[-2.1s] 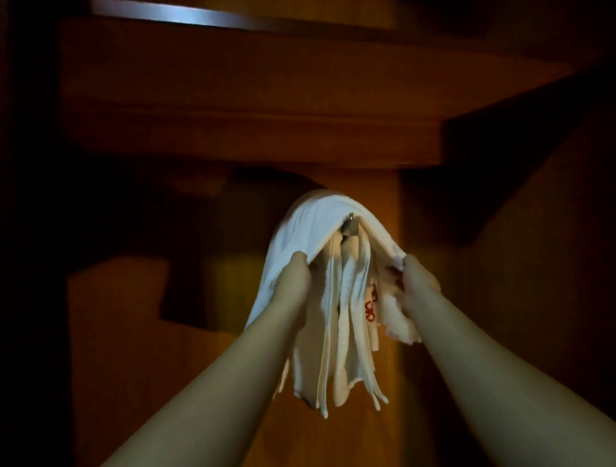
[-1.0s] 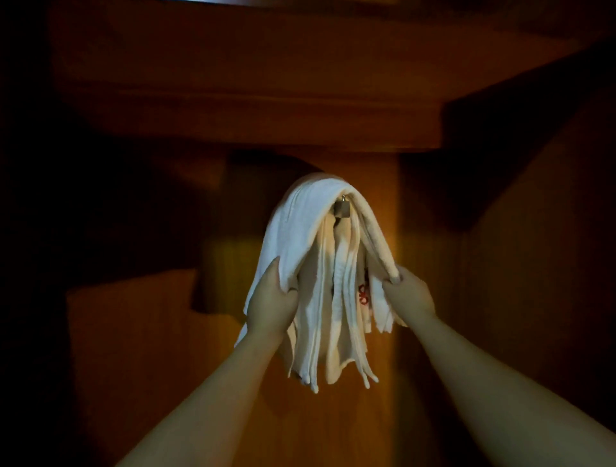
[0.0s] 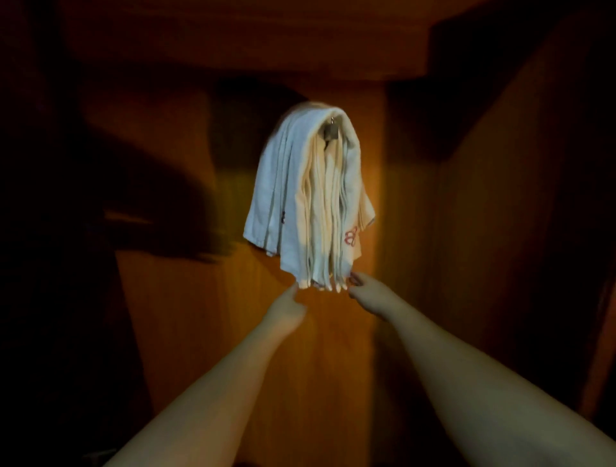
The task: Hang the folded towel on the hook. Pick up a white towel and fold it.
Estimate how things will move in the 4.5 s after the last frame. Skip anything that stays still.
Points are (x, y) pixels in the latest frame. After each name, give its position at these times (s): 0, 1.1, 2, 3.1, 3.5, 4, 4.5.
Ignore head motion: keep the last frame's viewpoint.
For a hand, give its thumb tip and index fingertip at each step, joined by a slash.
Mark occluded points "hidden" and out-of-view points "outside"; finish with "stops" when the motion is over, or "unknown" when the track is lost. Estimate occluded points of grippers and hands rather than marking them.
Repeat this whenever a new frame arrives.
left hand: (299, 309)/(300, 280) outside outside outside outside outside outside
right hand: (341, 289)/(346, 271) outside outside outside outside outside outside

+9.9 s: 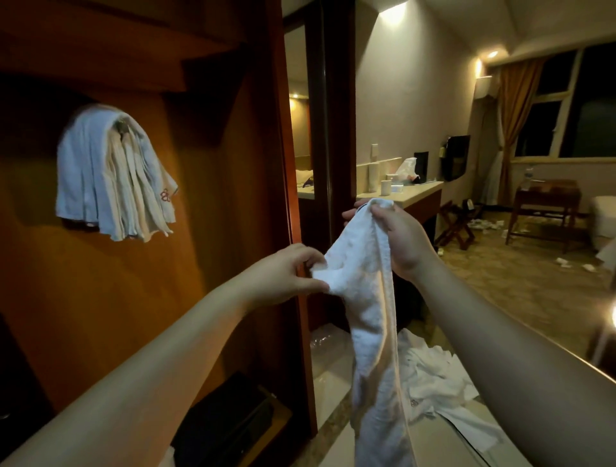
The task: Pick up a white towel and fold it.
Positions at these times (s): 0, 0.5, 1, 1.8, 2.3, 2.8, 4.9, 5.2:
white towel with purple flower: (373, 347) (342, 347) (323, 331) (325, 332) (322, 349) (323, 365) (314, 420) (303, 389)
left hand: (329, 284)/(328, 265) (299, 241)/(291, 228) (276, 199)/(274, 181) (251, 196)/(262, 206) (276, 217)/(287, 221) (278, 241)/(284, 242) (277, 278)/(298, 285) (295, 305)/(300, 297)
right hand: (374, 203)/(357, 205) (373, 217)/(366, 230) (377, 183)/(365, 187) (367, 185)/(363, 208) (349, 246)/(339, 240) (337, 256)/(334, 253) (316, 307)/(304, 291) (316, 277)/(301, 261)

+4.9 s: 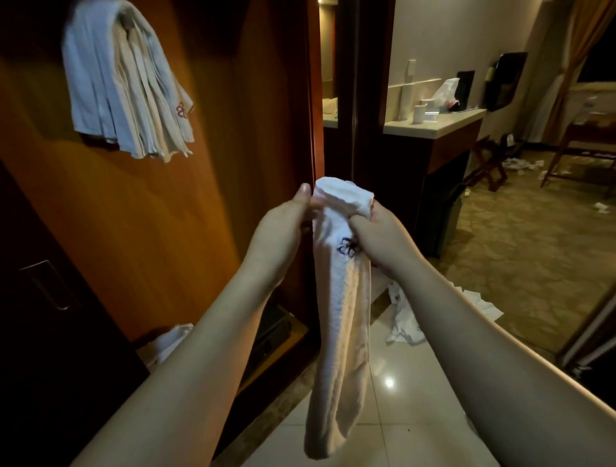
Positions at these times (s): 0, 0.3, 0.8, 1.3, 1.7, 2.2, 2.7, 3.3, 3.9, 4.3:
white towel with purple flower: (341, 323) (331, 297) (335, 271) (325, 245) (323, 235) (322, 225) (318, 227) (324, 238) (341, 239) (328, 238)
left hand: (309, 186)/(330, 197) (327, 217)/(330, 211) (318, 167)/(317, 175) (309, 135)/(309, 143) (308, 112)/(313, 118) (271, 82)/(281, 91) (269, 92)/(267, 99) (299, 99)/(288, 104) (310, 104)/(293, 110) (286, 110)/(274, 118)
right hand: (347, 221)/(334, 206) (349, 189)/(333, 172) (349, 226)/(330, 242) (333, 235)/(347, 224) (332, 239)/(329, 249) (330, 224)/(334, 230) (337, 232)/(350, 207) (331, 281)/(330, 272) (350, 289)/(347, 277) (367, 339)/(370, 330)

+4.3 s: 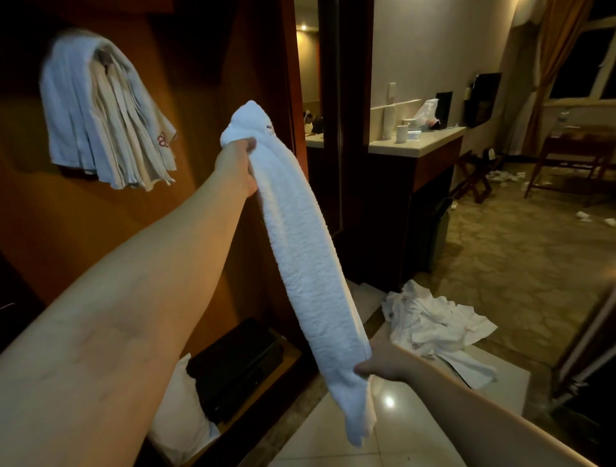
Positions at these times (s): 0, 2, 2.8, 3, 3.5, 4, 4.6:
white towel with purple flower: (310, 270) (283, 320) (328, 316) (325, 330) (316, 341) (307, 334) (311, 339)
left hand: (263, 144)/(251, 151) (283, 209)/(280, 210) (327, 260)/(321, 242) (318, 249)/(325, 243) (326, 266)/(338, 266) (325, 264)/(337, 271) (329, 264)/(325, 261)
right hand: (355, 373)/(358, 362) (354, 298)/(343, 296) (357, 236)/(342, 241) (330, 257)/(337, 216) (334, 244)/(324, 237) (322, 243)/(324, 217) (317, 234)/(329, 234)

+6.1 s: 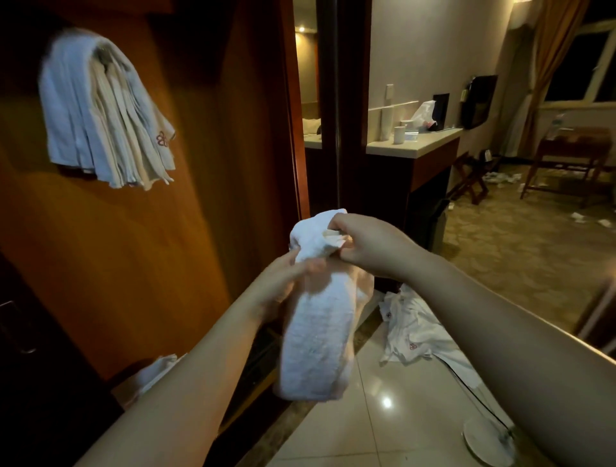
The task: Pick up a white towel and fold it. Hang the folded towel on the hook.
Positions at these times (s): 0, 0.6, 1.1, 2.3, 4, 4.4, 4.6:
white towel with purple flower: (321, 323) (293, 251) (306, 222) (307, 206) (168, 107) (104, 49) (90, 32)
left hand: (325, 259)/(327, 252) (252, 188)/(251, 193) (270, 128)/(265, 134) (273, 79)/(287, 110) (92, 109)/(105, 127) outside/(14, 41) outside/(10, 27)
right hand: (335, 248)/(327, 239) (358, 301)/(344, 291) (369, 327)/(353, 325) (307, 127)/(293, 143) (221, 77)/(234, 110) (172, 35)/(192, 67) (151, 17)/(173, 45)

